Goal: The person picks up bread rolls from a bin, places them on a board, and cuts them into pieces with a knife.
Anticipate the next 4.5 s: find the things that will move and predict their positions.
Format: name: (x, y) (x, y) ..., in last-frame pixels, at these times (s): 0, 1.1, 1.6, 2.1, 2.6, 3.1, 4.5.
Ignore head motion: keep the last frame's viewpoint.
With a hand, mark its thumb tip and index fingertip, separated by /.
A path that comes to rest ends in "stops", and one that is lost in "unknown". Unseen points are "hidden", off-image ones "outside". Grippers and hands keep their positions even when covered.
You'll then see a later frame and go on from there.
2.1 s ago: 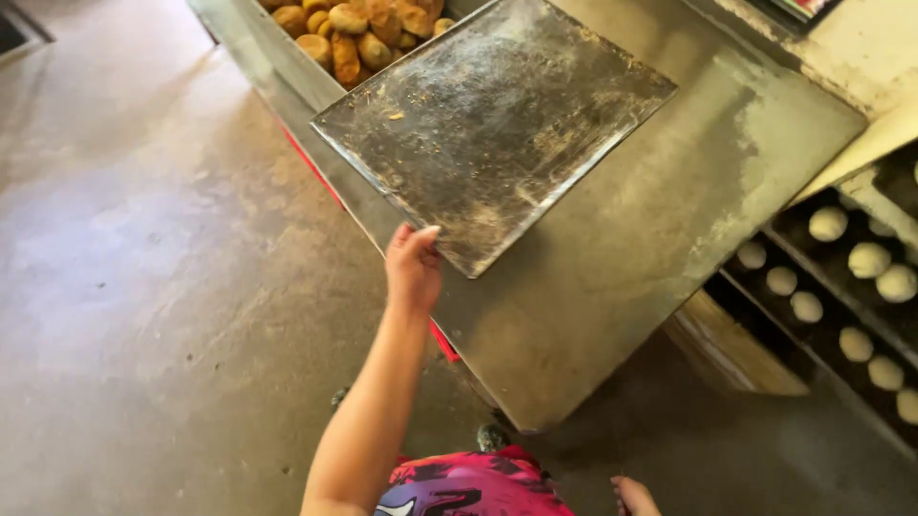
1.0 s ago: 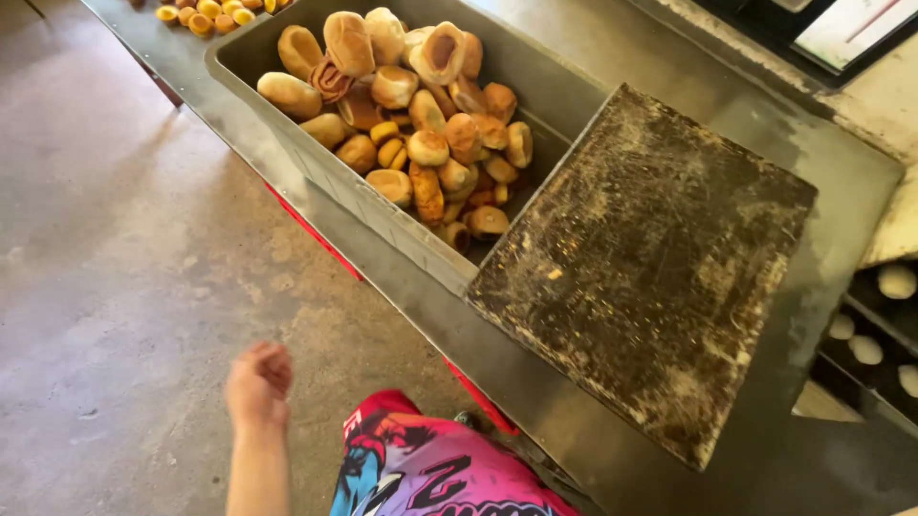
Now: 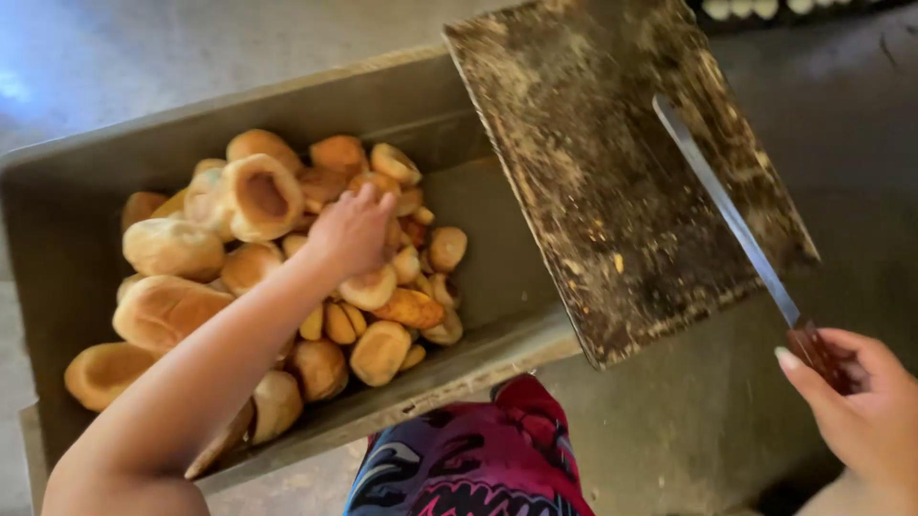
serrated knife with wooden handle: (749, 247) (756, 244) (606, 203) (601, 226) (605, 238) (646, 252) (659, 208)
oval bread roll with gray spot: (373, 195) (553, 138) (634, 205) (640, 236) (641, 238) (645, 248) (577, 161)
left hand: (379, 247)/(385, 205) (530, 124)/(589, 131) (637, 170)/(664, 192) (650, 199)/(671, 215) (652, 201)/(674, 211) (662, 211)/(677, 217) (577, 147)/(579, 129)
right hand: (790, 361)/(815, 347) (790, 324)/(815, 290) (690, 311)/(707, 287) (687, 326)/(702, 300) (701, 332)/(717, 301) (725, 327)/(740, 301) (717, 299)/(687, 298)

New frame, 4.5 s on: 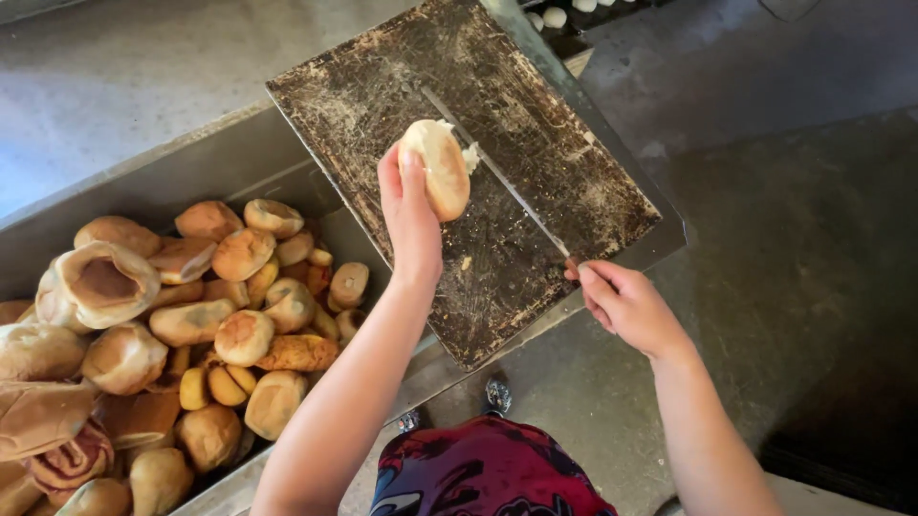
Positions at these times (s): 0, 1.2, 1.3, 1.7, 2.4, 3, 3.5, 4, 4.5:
serrated knife with wooden handle: (516, 196) (419, 221) (449, 217) (478, 213) (517, 170) (449, 187) (498, 203) (494, 204) (482, 165)
oval bread roll with gray spot: (436, 169) (491, 211) (487, 209) (485, 212) (465, 181) (495, 192) (496, 193) (510, 201) (504, 190)
left hand: (408, 158)/(416, 140) (465, 181)/(488, 176) (465, 181)/(486, 176) (463, 181)/(487, 176) (463, 175)/(453, 148) (504, 236)/(490, 155) (501, 234)/(487, 154) (508, 241)/(504, 169) (505, 227)/(496, 161)
right hand: (584, 269)/(566, 274) (545, 261)/(545, 245) (560, 256)/(557, 242) (582, 246)/(580, 231) (602, 231)/(583, 257) (563, 241)/(562, 228) (590, 244)/(588, 232) (590, 247)/(592, 232) (586, 234)/(590, 223)

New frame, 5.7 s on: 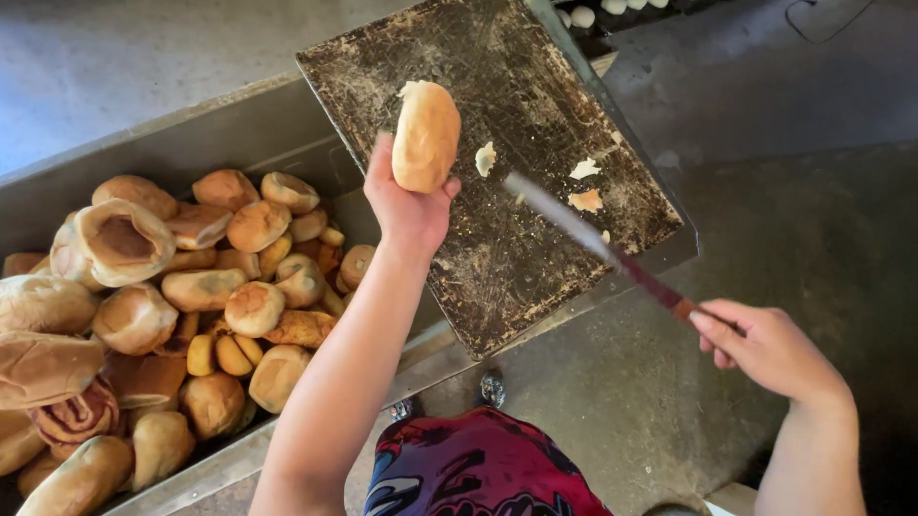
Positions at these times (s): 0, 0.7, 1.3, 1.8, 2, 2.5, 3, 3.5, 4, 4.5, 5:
serrated knife with wooden handle: (617, 258) (587, 236) (521, 186) (503, 204) (482, 188) (471, 181) (472, 188) (634, 260) (531, 229) (536, 230) (521, 228)
oval bread roll with gray spot: (426, 136) (431, 142) (464, 171) (467, 174) (467, 175) (462, 174) (462, 176) (474, 163) (465, 180) stops
left hand: (377, 140)/(428, 122) (390, 135)/(414, 96) (470, 195)/(442, 140) (475, 205)/(449, 157) (469, 198)/(444, 156) (465, 202)/(446, 162) (467, 205)/(474, 159) (475, 198)/(462, 155) (435, 180)/(444, 108) (447, 207)/(473, 167) (447, 186)/(472, 170)
right hand: (695, 323)/(690, 324) (662, 304)/(652, 287) (585, 297)/(581, 236) (573, 321)/(559, 263) (545, 293)/(530, 235) (533, 280)/(520, 230) (527, 271)/(512, 220) (690, 392)/(696, 335) (600, 318)/(586, 266) (606, 311)/(587, 259) (583, 304)/(566, 252)

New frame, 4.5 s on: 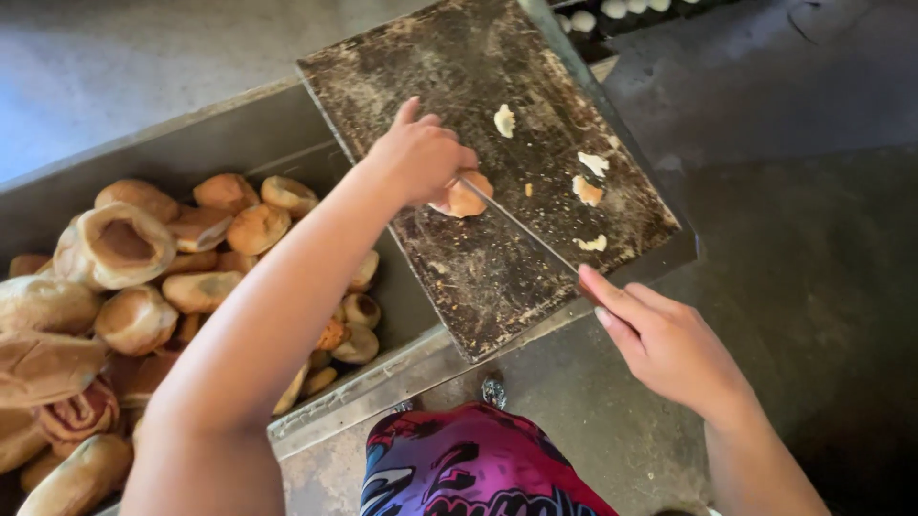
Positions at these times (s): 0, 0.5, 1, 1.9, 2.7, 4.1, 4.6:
serrated knife with wooden handle: (531, 234) (516, 232) (540, 264) (542, 242) (487, 193) (506, 240) (509, 264)
oval bread roll with gray spot: (462, 192) (464, 187) (464, 189) (458, 173) (462, 168) (463, 157) (459, 171)
left hand: (444, 211)/(470, 171) (444, 190)/(470, 174) (442, 206)/(468, 167) (448, 182)/(429, 182) (447, 179)/(426, 171) (431, 195)/(421, 190) (424, 192)/(416, 183)
right hand: (599, 315)/(581, 263) (576, 307)/(560, 256) (617, 357)/(601, 298) (609, 339)/(598, 287) (540, 276)/(524, 225) (568, 320)/(551, 270) (576, 358)/(563, 302)

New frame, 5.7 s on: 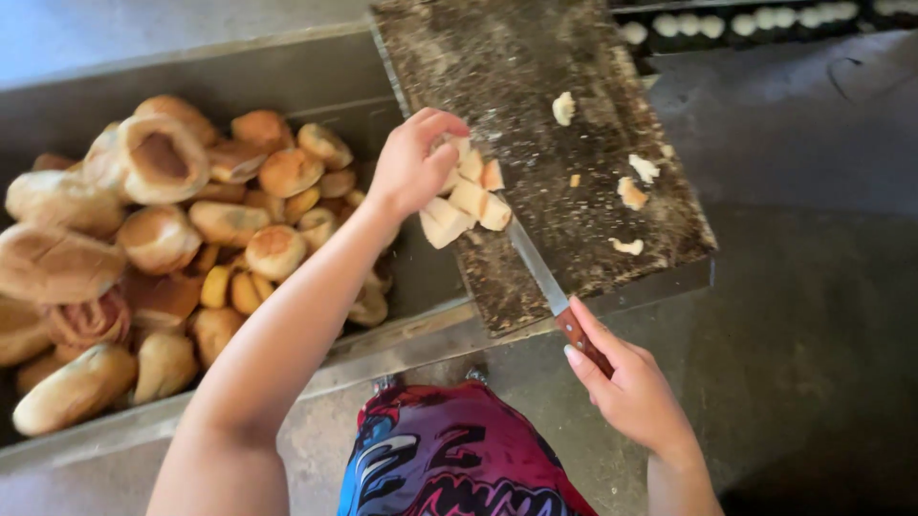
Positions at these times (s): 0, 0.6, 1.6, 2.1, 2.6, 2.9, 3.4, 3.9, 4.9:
serrated knife with wooden handle: (542, 275) (494, 264) (548, 232) (559, 226) (555, 205) (564, 218) (557, 227) (571, 253) (647, 234)
oval bread roll with gray spot: (465, 193) (418, 281) stops
small round golden bread roll: hidden (375, 232) (414, 168) (502, 173) (513, 174) (507, 183) (509, 191) (505, 198) (539, 171)
left hand: (448, 148)/(460, 134) (383, 198)/(380, 172) (386, 194)/(413, 133) (487, 219)/(477, 167) (477, 180)/(487, 115) (493, 205)/(541, 150) (482, 207)/(525, 174) (483, 210)/(524, 178) (515, 176)/(478, 161)
right hand: (573, 358)/(577, 300) (551, 376)/(553, 320) (587, 367)/(597, 313) (587, 333)/(597, 282) (598, 308)/(601, 259) (621, 308)/(613, 258) (614, 317)/(604, 267) (621, 333)/(611, 283) (689, 360)/(702, 306)

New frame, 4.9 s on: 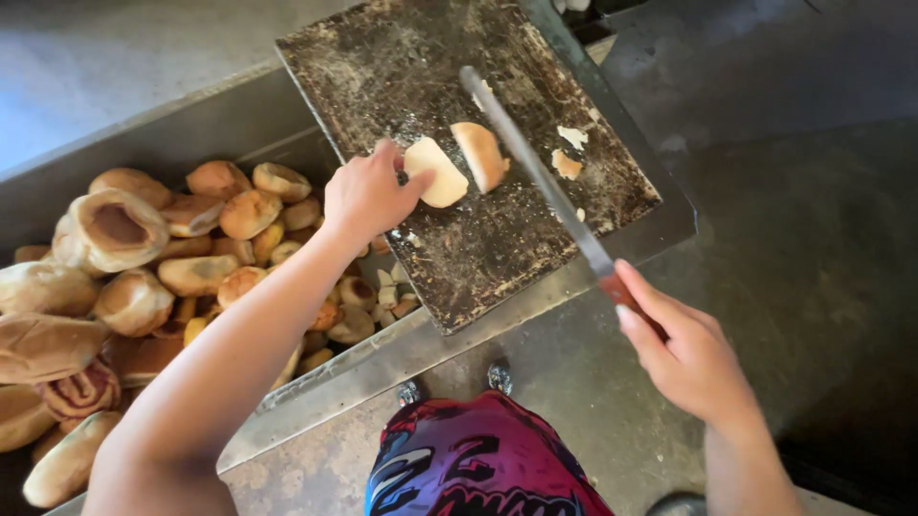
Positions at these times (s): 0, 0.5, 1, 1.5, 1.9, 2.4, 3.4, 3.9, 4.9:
serrated knife with wooden handle: (559, 204) (602, 146) (560, 169) (509, 216) (499, 203) (492, 209) (454, 181) (618, 270) (497, 237)
small round golden bread roll: (456, 165) (480, 165) (443, 160) (445, 166) (441, 163) (445, 171) (445, 180) (432, 160) (434, 167)
left hand: (433, 176)/(398, 168) (476, 194)/(499, 133) (458, 197)/(424, 121) (453, 206)/(428, 151) (445, 196)/(431, 149) (426, 194)/(468, 115) (427, 200)/(456, 166) (448, 187)/(412, 154) (435, 181)/(401, 167)
right hand: (623, 317)/(624, 263) (622, 277)/(638, 222) (599, 296)/(606, 245) (556, 302)/(552, 255) (560, 299)/(559, 250) (549, 296)/(540, 247) (506, 255)/(488, 205) (690, 379)/(686, 317) (551, 332)/(542, 278)

